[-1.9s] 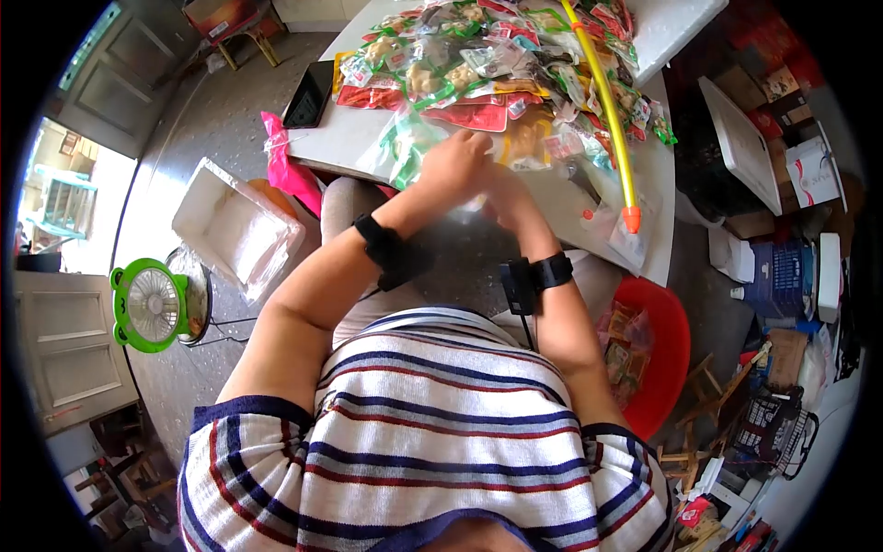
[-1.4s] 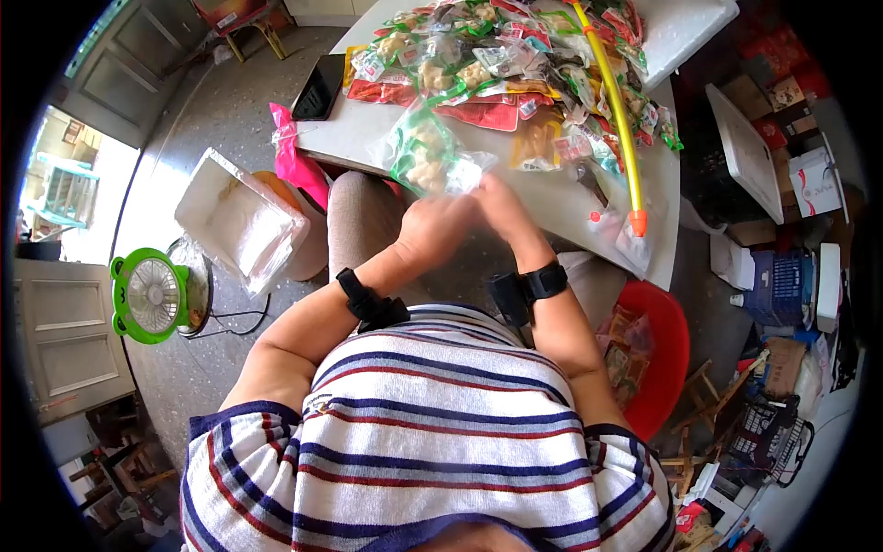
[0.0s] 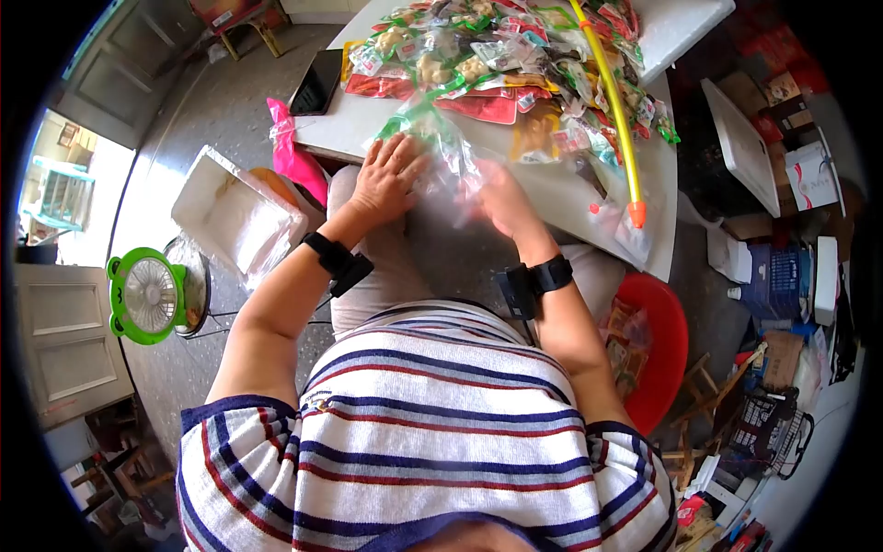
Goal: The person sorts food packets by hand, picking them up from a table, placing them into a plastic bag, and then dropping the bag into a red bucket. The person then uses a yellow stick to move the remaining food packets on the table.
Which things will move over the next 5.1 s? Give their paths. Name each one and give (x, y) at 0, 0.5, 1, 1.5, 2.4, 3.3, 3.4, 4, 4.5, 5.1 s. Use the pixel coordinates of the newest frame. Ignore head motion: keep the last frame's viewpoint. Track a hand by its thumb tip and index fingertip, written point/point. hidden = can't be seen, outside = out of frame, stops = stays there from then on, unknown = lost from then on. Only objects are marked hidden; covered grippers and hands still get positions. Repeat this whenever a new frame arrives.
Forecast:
clear zip bag of green snack packets: (433, 149) (444, 152) (474, 163) (512, 217) (563, 274) (607, 358) (601, 356) (588, 356) hidden hidden
left hand: (412, 189)/(426, 154) (412, 171)/(427, 157) (463, 150)/(463, 145) (488, 201)/(498, 202) (521, 240)/(524, 243) (431, 238)/(432, 238) (429, 237)/(430, 237) (433, 238)/(434, 238) (399, 211)/(401, 207) (261, 242)/(254, 234)
right hand: (469, 181)/(460, 167) (497, 174)/(495, 165) (538, 180)/(565, 122) (561, 213)/(559, 207) (595, 290)/(595, 282) (620, 368)/(618, 368) (616, 368)/(615, 367) (591, 376)/(591, 371) (626, 295)/(630, 290) (598, 273)/(604, 264)

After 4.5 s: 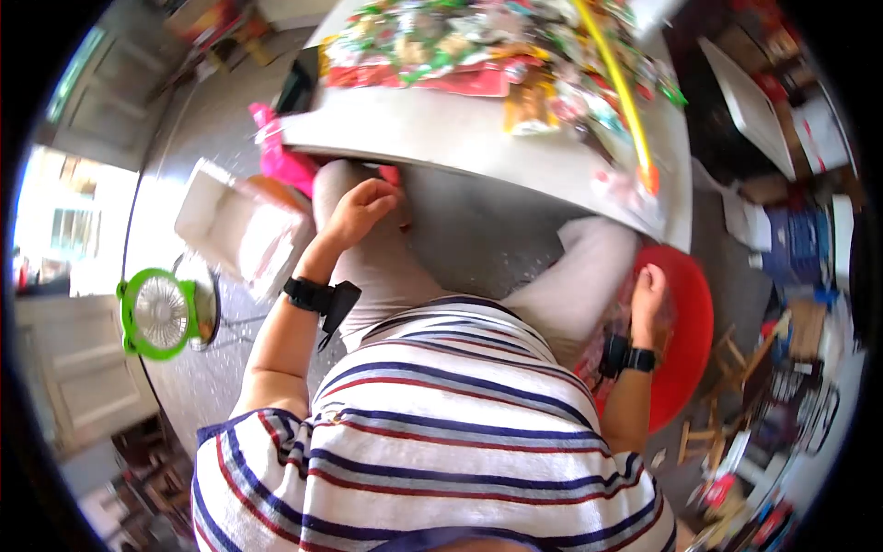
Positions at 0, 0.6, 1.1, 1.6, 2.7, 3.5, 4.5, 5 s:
clear plastic zip bag: hidden (269, 235) (270, 233) (266, 237) (374, 122) (426, 129) (430, 134) (447, 134)
yellow snack packet: (531, 108) (531, 108) (531, 108) (531, 108) (531, 108) (532, 102) (551, 151) (499, 138)
left hand: (392, 200)/(394, 195) (263, 248)/(256, 240) (260, 244)/(256, 245) (243, 242)/(240, 242) (395, 151)/(392, 133) (462, 148)/(458, 134) (479, 152)/(474, 131) (507, 162)/(510, 142)
right hand: (645, 270)/(649, 264) (613, 248)/(620, 238) (611, 248)/(617, 238) (612, 248)/(615, 238) (445, 158)/(458, 143) (520, 130)/(540, 120) (562, 168)/(568, 157) (527, 156)/(529, 145)

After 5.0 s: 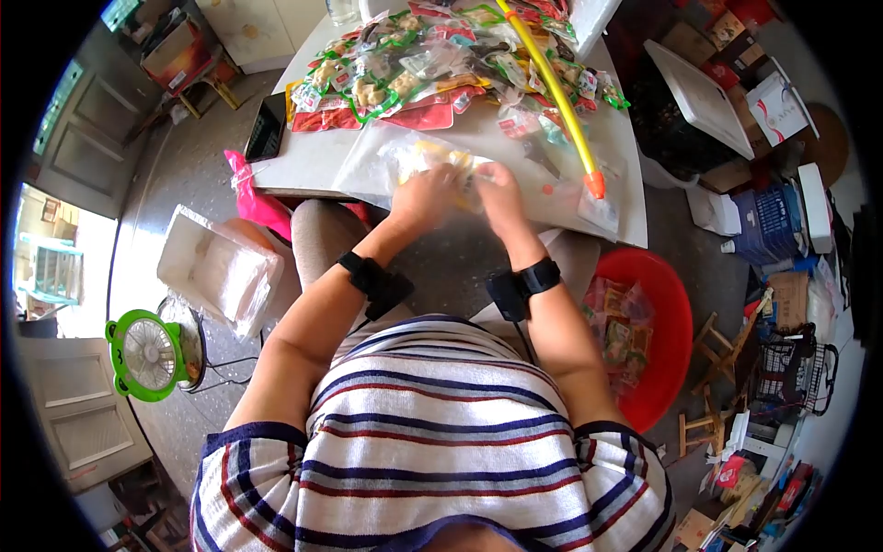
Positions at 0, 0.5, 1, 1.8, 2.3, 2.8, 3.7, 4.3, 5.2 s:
yellow snack packet: (436, 166) (403, 156) (390, 137) (390, 137) (395, 143) (399, 153) (396, 158) hidden hidden
yellow snack packet: hidden hidden hidden (456, 90) (468, 153) (510, 186) (463, 177) (406, 168) (388, 173)
left hand: (454, 187)/(456, 168) (450, 190)/(444, 178) (443, 135)/(435, 120) (428, 88)/(430, 91) (449, 164)/(448, 163) (449, 197)/(435, 182) (445, 194)/(438, 194) (441, 205)/(435, 204) (403, 151)/(399, 138)
right hand: (474, 180)/(475, 169) (466, 174)/(466, 167) (484, 170)/(487, 160) (481, 168)/(484, 167) (470, 209)/(481, 171) (533, 196)/(529, 185) (479, 181)/(469, 172) (442, 185)/(432, 188) (483, 170)/(484, 162)

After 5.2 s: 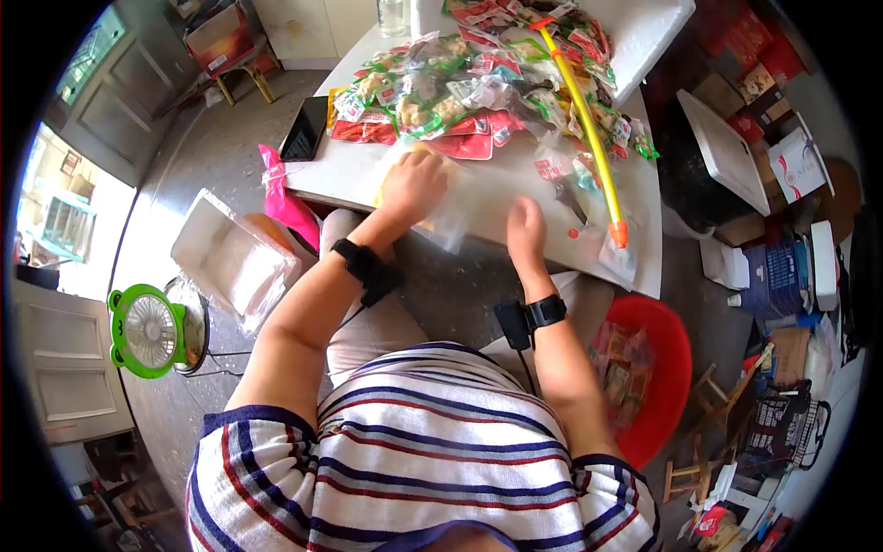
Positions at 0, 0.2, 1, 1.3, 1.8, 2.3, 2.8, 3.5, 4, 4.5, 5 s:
yellow snack packet: (338, 108) (338, 108) (340, 97) (340, 102) (335, 88) (374, 98) (476, 232) (513, 228) (485, 212) (436, 198) (435, 191)
left hand: (443, 178)/(440, 164) (412, 147)/(410, 132) (332, 97)/(331, 89) (333, 94)/(334, 83) (328, 63)/(328, 56) (340, 63)/(344, 50) (497, 284)/(515, 275) (464, 221)/(458, 219) (462, 220)/(461, 218) (466, 237)/(473, 222) (463, 239)/(469, 225)
right hand: (515, 207)/(517, 199) (515, 208)/(516, 200) (512, 212)/(514, 205) (512, 212)/(514, 205) (512, 211)/(513, 203) (515, 206)/(515, 202) (517, 232)/(493, 224) (542, 238)/(539, 225) (512, 216)/(508, 208) (484, 213)/(478, 222) (478, 212)/(476, 209)

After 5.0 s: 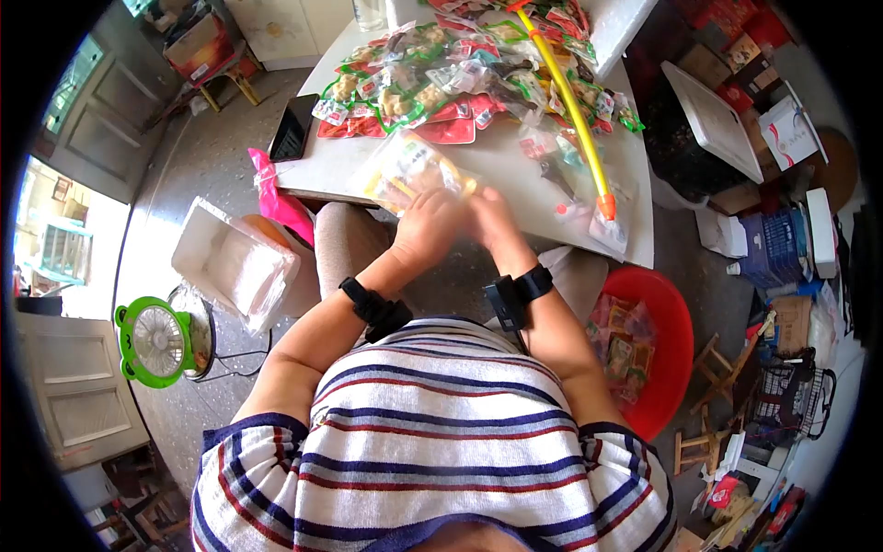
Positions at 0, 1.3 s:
clear plastic zip bag: (417, 177) (452, 187)
yellow snack packet: (419, 178) (453, 190)
left hand: (451, 221)/(455, 207) (434, 145)/(441, 144)
right hand: (464, 194)/(462, 192) (523, 177)/(524, 162)

